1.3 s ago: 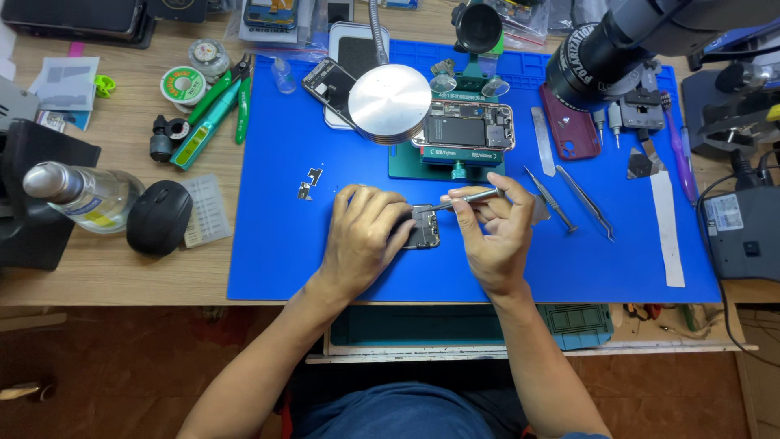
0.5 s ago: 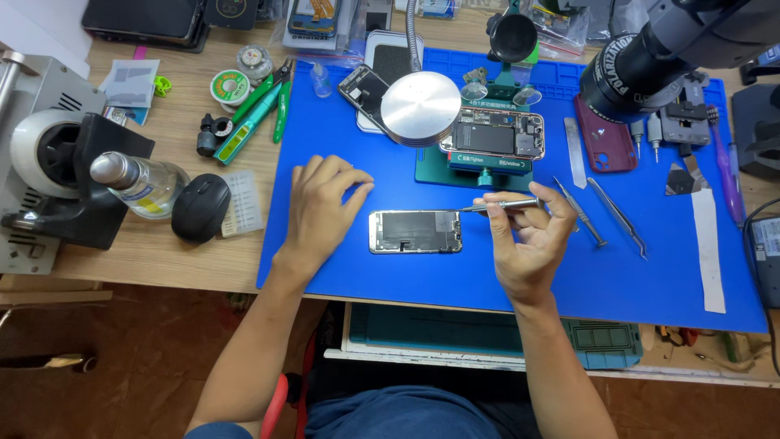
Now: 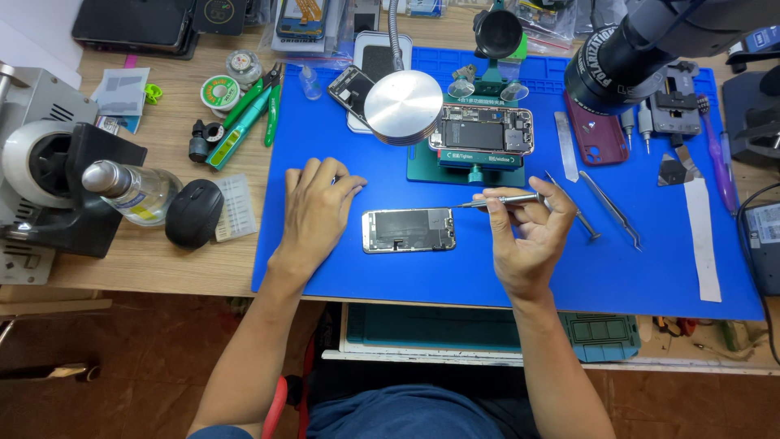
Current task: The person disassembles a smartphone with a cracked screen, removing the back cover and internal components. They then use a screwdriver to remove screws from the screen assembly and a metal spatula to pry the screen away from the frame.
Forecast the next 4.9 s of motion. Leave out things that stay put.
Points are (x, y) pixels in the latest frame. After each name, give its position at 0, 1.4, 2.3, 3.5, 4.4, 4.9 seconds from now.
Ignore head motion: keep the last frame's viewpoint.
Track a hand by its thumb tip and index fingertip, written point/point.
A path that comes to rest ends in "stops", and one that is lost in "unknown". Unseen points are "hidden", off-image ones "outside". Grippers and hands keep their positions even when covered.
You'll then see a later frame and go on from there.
silver precision screwdriver: (501, 201) (468, 206) (464, 212) (475, 204) (495, 202) (494, 203)
left hand: (359, 186)/(361, 189) (434, 240)/(432, 231) (432, 239)/(432, 230) (430, 232)/(431, 221) (357, 184)/(356, 185) (361, 185)/(360, 187)
right hand: (494, 201)/(534, 177) (466, 209)/(487, 183) (459, 213)/(468, 197) (471, 209)/(511, 174) (489, 203)/(539, 178) (486, 205)/(536, 180)

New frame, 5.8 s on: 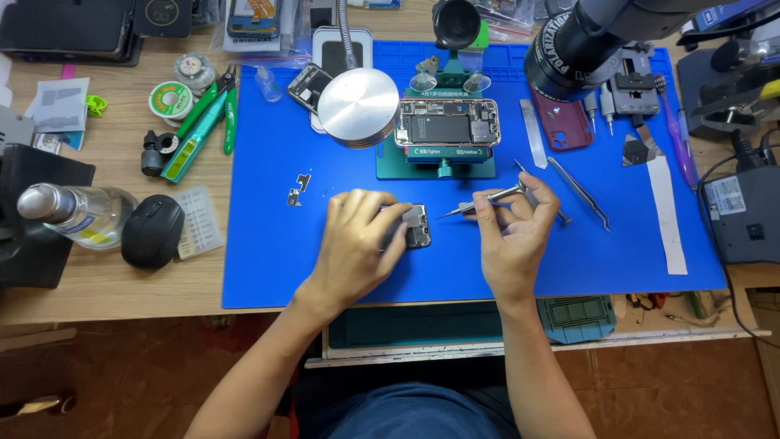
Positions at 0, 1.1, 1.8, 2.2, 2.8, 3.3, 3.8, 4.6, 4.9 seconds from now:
silver precision screwdriver: (484, 201) (462, 208) (451, 213) (427, 211) (436, 216) (441, 211) (457, 205) (474, 201) (473, 200)
left hand: (401, 223)/(407, 208) (413, 232)/(413, 217) (412, 234)/(413, 219) (412, 235)/(413, 218) (411, 234)/(412, 218) (411, 233)/(412, 218) (412, 233)/(412, 214) (384, 210)/(380, 209) (329, 187)/(327, 190)
right hand: (481, 200)/(521, 175) (454, 214)/(490, 183) (446, 220)/(471, 191) (427, 220)/(429, 203) (442, 216)/(445, 194) (440, 215)/(455, 183) (452, 210)/(487, 175) (471, 201)/(514, 174) (472, 200)/(517, 174)

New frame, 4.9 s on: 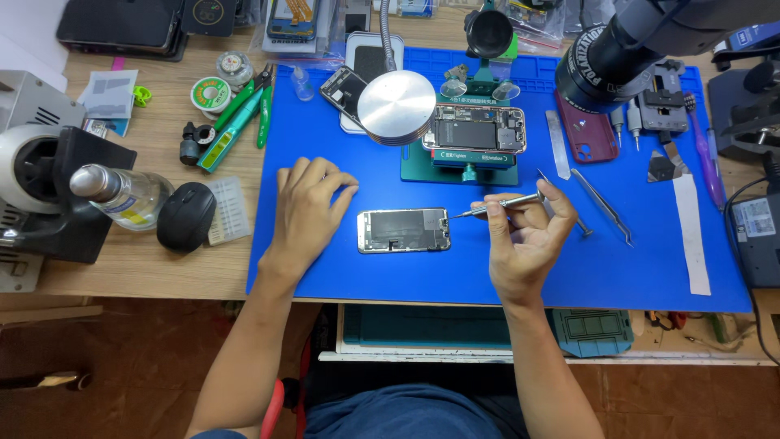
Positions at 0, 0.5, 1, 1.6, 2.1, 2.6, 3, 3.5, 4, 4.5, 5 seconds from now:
silver precision screwdriver: (496, 205) (499, 206) (495, 205) (492, 206) (493, 206) (488, 207) stops
left hand: (355, 185)/(353, 187) (355, 186)/(355, 187) (369, 191)/(379, 185) (432, 234)/(440, 217) (433, 233)/(437, 220) (441, 236)/(437, 221) (442, 237)/(437, 221) (442, 237)/(438, 222) (440, 235)/(434, 225) (440, 235)/(433, 226) (435, 230)/(427, 228)
right hand: (495, 205)/(542, 181) (496, 205)/(543, 182) (494, 201)/(533, 178) (490, 202)/(524, 176) (488, 202)/(521, 176) (485, 203)/(519, 176) (483, 203)/(517, 175) (482, 204)/(516, 175) (483, 203)/(517, 175) (475, 202)/(506, 175) (480, 202)/(512, 175)

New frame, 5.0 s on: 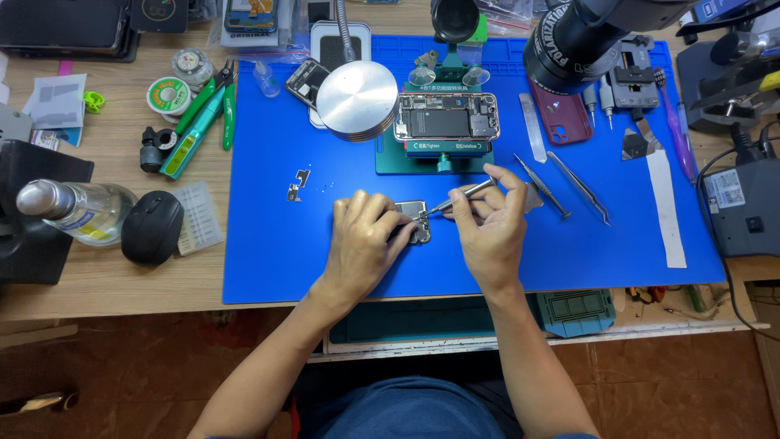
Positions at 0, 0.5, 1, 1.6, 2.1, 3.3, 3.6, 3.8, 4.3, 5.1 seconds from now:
silver precision screwdriver: (459, 199) (470, 196) (471, 198) (472, 199) (472, 199) (541, 210) (548, 187) (548, 182) hidden hidden
left hand: (413, 224)/(405, 223) (407, 216)/(400, 218) (328, 181)/(326, 186) (346, 189)/(342, 193) (344, 187)/(347, 188) (417, 251)/(415, 249) (417, 251)/(416, 250) (418, 251)/(416, 251) (416, 248)/(408, 249) (415, 249)/(406, 249)
right hand: (456, 193)/(487, 164) (468, 192)/(502, 168) (470, 193)/(506, 170) (470, 193)/(506, 170) (469, 194)/(505, 170) (531, 205)/(544, 204) (556, 189)/(564, 190) (550, 164)/(558, 166) (531, 140)/(547, 140) (530, 132)/(544, 121)

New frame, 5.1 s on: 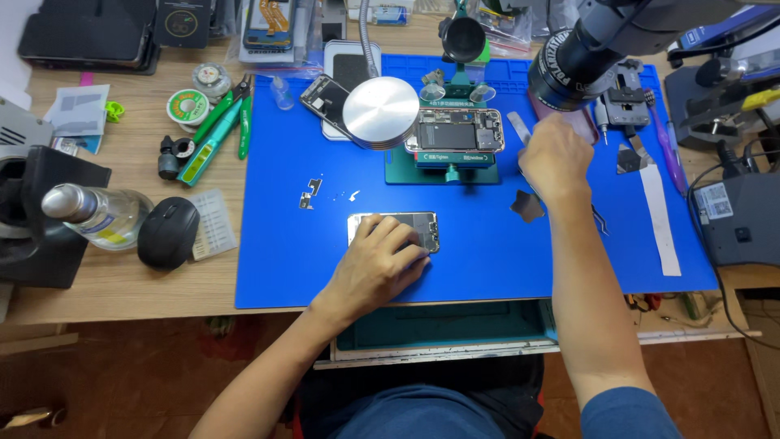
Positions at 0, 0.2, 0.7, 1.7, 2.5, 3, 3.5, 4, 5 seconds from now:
phone screen assembly: (394, 234) (395, 235) (396, 235) (398, 235) (400, 237) (403, 251) stops
flat metal spatula: (526, 139) (525, 137) (504, 253) (457, 289) (449, 290) (453, 283) (454, 283) (457, 283) (515, 258)
left hand: (426, 257)/(418, 257) (427, 257)/(419, 257) (427, 259)/(418, 259) (419, 255)/(422, 244) (418, 258)/(418, 213) (425, 264)/(413, 221) (426, 264)/(412, 222) (423, 262)/(412, 222) (422, 262)/(398, 225)
right hand: (533, 148)/(545, 138) (530, 152)/(539, 137) (500, 249)/(495, 247) (451, 283)/(445, 282) (442, 286)/(437, 279) (446, 281)/(441, 276) (450, 283)/(442, 275) (454, 282)/(445, 273) (507, 250)/(502, 243)

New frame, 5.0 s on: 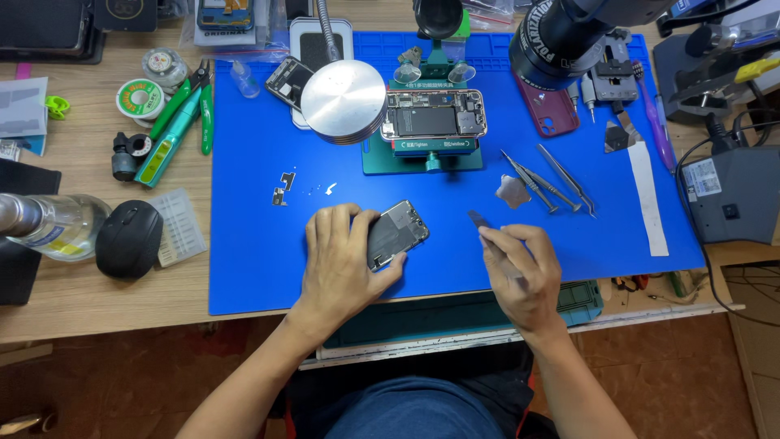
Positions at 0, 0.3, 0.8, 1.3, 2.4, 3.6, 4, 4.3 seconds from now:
phone screen assembly: (381, 240) (380, 240) (381, 240) (380, 240) (382, 239) (361, 224) (375, 215) (390, 206)
flat metal spatula: (497, 248) (485, 240) (492, 209) (488, 203) (469, 201) (475, 204) (447, 212) hidden
left hand: (402, 255)/(375, 217) (404, 256)/(372, 218) (406, 258)/(372, 220) (407, 259)/(371, 218) (408, 259)/(375, 219) (369, 214)/(358, 188) (367, 204)/(362, 190) (380, 204)/(366, 190)
right hand: (490, 238)/(484, 232) (477, 232)/(469, 226) (486, 213)/(480, 203) (464, 212)/(473, 198) (442, 210)/(464, 188) (467, 211)/(457, 211) (457, 212)/(454, 199) (438, 219)/(437, 185)

